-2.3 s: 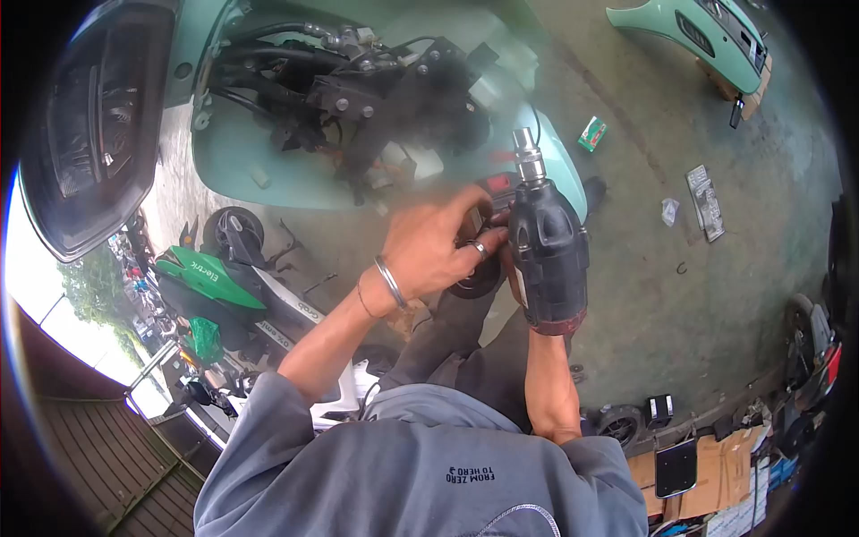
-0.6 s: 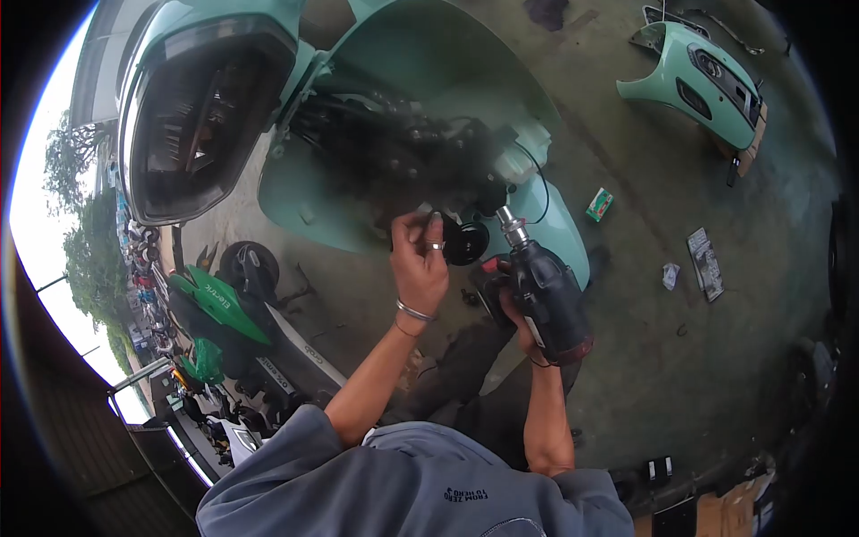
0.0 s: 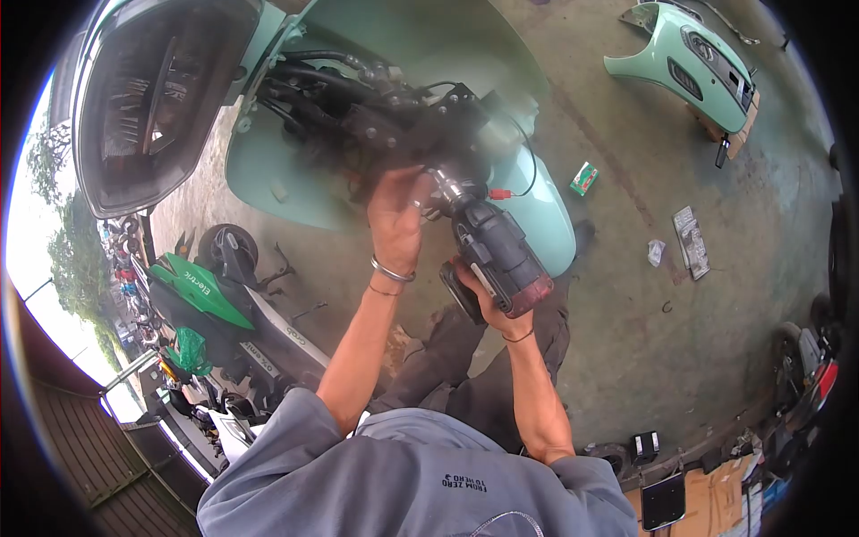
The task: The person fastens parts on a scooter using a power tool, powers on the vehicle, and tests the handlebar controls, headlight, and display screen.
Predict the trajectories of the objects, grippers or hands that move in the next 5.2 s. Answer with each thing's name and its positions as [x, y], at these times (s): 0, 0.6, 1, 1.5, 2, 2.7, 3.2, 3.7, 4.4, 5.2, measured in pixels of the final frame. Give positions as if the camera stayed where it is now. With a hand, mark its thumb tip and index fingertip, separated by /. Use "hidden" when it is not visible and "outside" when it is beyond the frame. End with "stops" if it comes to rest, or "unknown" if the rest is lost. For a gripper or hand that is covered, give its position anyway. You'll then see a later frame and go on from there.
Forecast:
black and red cordless impact wrench: [497, 251] [490, 253] [479, 247] [483, 239] [477, 240] [463, 239] [450, 244] [464, 242] [475, 253] [463, 244]
round black scooter horn: [438, 199] hidden hidden hidden hidden [455, 173] [456, 181] stops
left hand: [427, 187]/[423, 171] [433, 198]/[425, 170] [424, 196]/[414, 163] [416, 186]/[408, 162] [411, 185]/[404, 160] [426, 239]/[423, 228] [411, 203]/[447, 187] [419, 196]/[449, 185] stops
right hand: [462, 273]/[466, 257] [463, 289]/[468, 266] [457, 275]/[460, 256] [459, 270]/[463, 252] [454, 265]/[461, 249] [441, 263]/[449, 232] [432, 262]/[451, 229] [438, 266]/[457, 226] [452, 269]/[462, 236] [451, 252]/[461, 223]

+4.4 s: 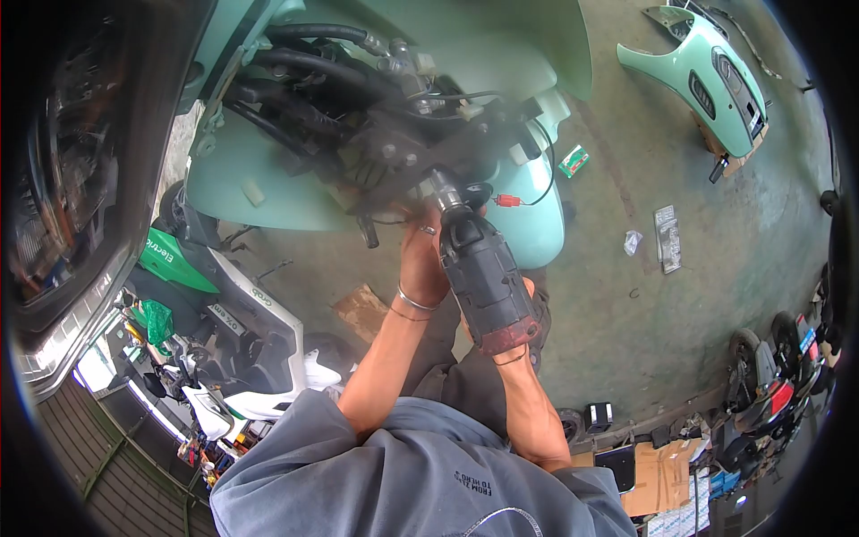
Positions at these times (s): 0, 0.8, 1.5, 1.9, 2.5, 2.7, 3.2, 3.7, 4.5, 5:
right hand: [458, 291]/[470, 254] [463, 282]/[476, 249] [459, 286]/[475, 247] [465, 280]/[480, 248] [462, 280]/[474, 253] [465, 279]/[479, 250] [466, 281]/[484, 239] [468, 280]/[485, 239] [464, 285]/[482, 242] [456, 289]/[469, 249]

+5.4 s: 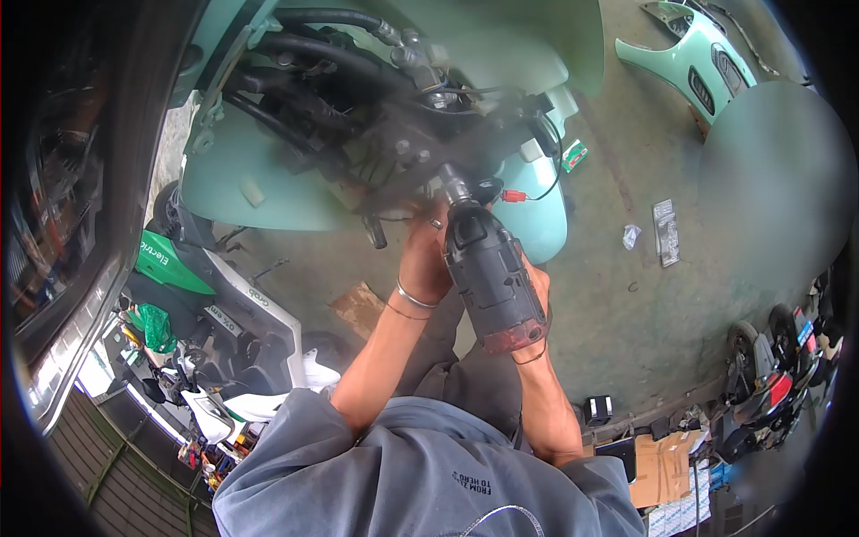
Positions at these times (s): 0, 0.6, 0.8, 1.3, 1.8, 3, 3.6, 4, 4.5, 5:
black and red cordless impact wrench: [490, 274] [491, 271] [496, 266] [502, 239] [496, 240] [504, 220] [506, 202] [499, 219] [501, 225] [504, 225]
left hand: [440, 201]/[471, 192] [447, 206]/[475, 188] [449, 201]/[489, 186] [440, 194]/[464, 181] [447, 191]/[465, 182] [460, 159]/[474, 168] [447, 180]/[458, 196] [457, 160]/[474, 172] [459, 178]/[472, 178] [457, 168]/[473, 163]
right hand: [475, 286]/[497, 241] [477, 290]/[502, 236] [485, 284]/[508, 235] [487, 278]/[503, 244] [471, 276]/[488, 255] [479, 261]/[497, 228] [495, 253]/[519, 217] [493, 262]/[512, 235] [484, 265]/[499, 256] [465, 268]/[494, 248]

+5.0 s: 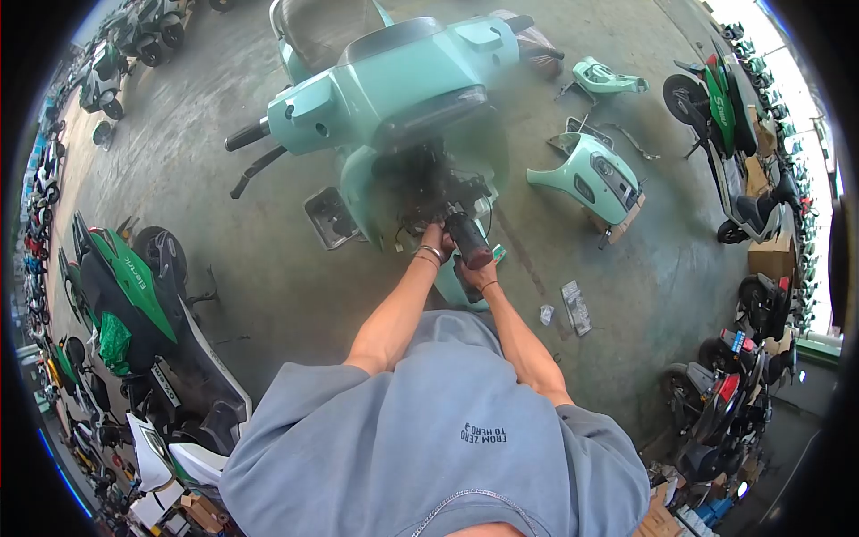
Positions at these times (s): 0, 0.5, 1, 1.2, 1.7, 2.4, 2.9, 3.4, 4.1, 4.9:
black and red cordless impact wrench: [468, 238] [470, 239] [476, 238] [475, 237] [485, 249] [522, 276] [541, 261] [550, 270] [557, 261] [561, 261]
left hand: [442, 221]/[450, 218] [444, 221]/[452, 219] [448, 203]/[446, 207] [450, 204]/[447, 210] [453, 225]/[459, 230] [479, 262]/[487, 258] [501, 236]/[506, 235] [525, 242]/[527, 248] [529, 232]/[539, 238] [537, 235]/[546, 238]
right hand: [450, 259]/[462, 255] [453, 261]/[465, 248] [459, 259]/[464, 245] [461, 258]/[463, 243] [483, 270]/[486, 260] [534, 299]/[522, 276] [563, 280]/[541, 251] [567, 300]/[547, 268] [569, 291]/[554, 252] [570, 289]/[557, 247]

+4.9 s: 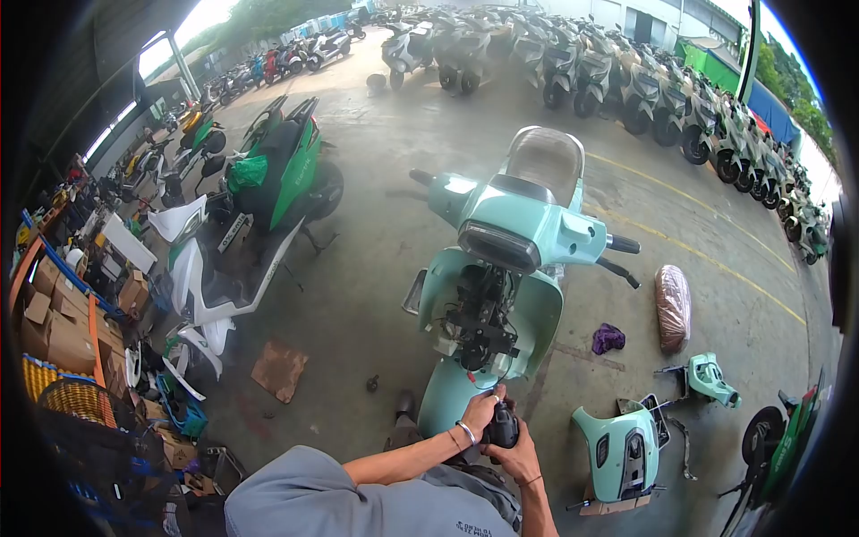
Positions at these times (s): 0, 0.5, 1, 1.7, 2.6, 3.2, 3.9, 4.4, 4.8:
black and red cordless impact wrench: [501, 426] [484, 420] [482, 417] [486, 416] [479, 416] [482, 418] [498, 425] [543, 454] [547, 458]
left hand: [502, 387]/[507, 399] [478, 362]/[485, 380] [489, 361]/[482, 378] [481, 366]/[476, 378] [472, 369]/[467, 380] [472, 368]/[471, 381] [498, 377]/[501, 390] [556, 438]/[554, 430] [546, 463]/[544, 451]
right hand: [485, 449]/[511, 421] [488, 459]/[494, 412] [468, 431]/[475, 416] [474, 427]/[486, 408] [472, 433]/[477, 412] [472, 429]/[480, 419] [487, 439]/[508, 410] [524, 478]/[560, 445] [535, 464]/[554, 461]

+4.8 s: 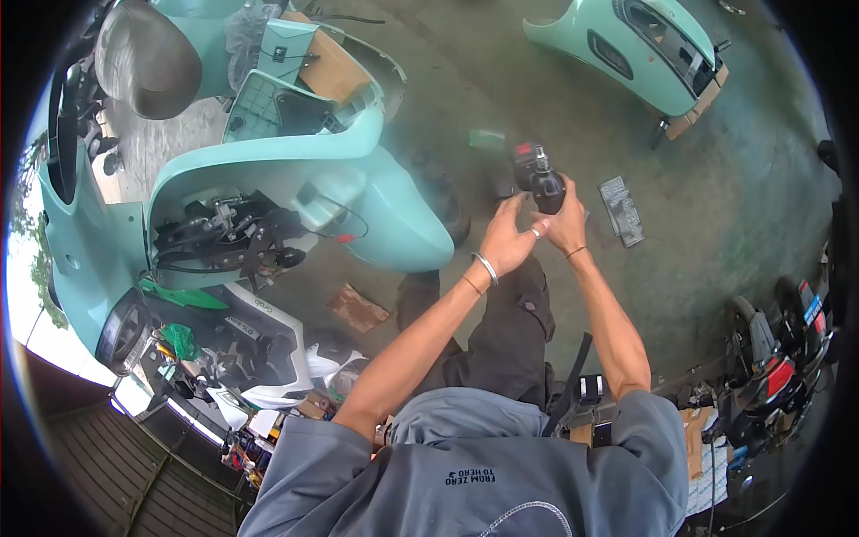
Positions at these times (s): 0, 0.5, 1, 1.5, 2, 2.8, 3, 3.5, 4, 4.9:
black and red cordless impact wrench: [542, 183] [583, 146] [582, 154] [581, 163] [581, 163] [581, 163] [581, 163] hidden hidden hidden
left hand: [540, 221]/[523, 193] [495, 254]/[493, 253] [486, 269]/[487, 270] [428, 310]/[432, 307] [499, 379]/[504, 377] [378, 310]/[385, 302] [420, 279]/[428, 275] [357, 228]/[367, 225] [350, 219]/[362, 233] [68, 127]/[80, 181]
right hand: [536, 211]/[559, 174] [577, 159]/[598, 154] [570, 165]/[595, 167] [556, 209]/[579, 189] [616, 278]/[616, 274] [661, 245]/[663, 241] [674, 236]/[674, 238] [472, 42]/[478, 25] outside [209, 55]/[220, 61]

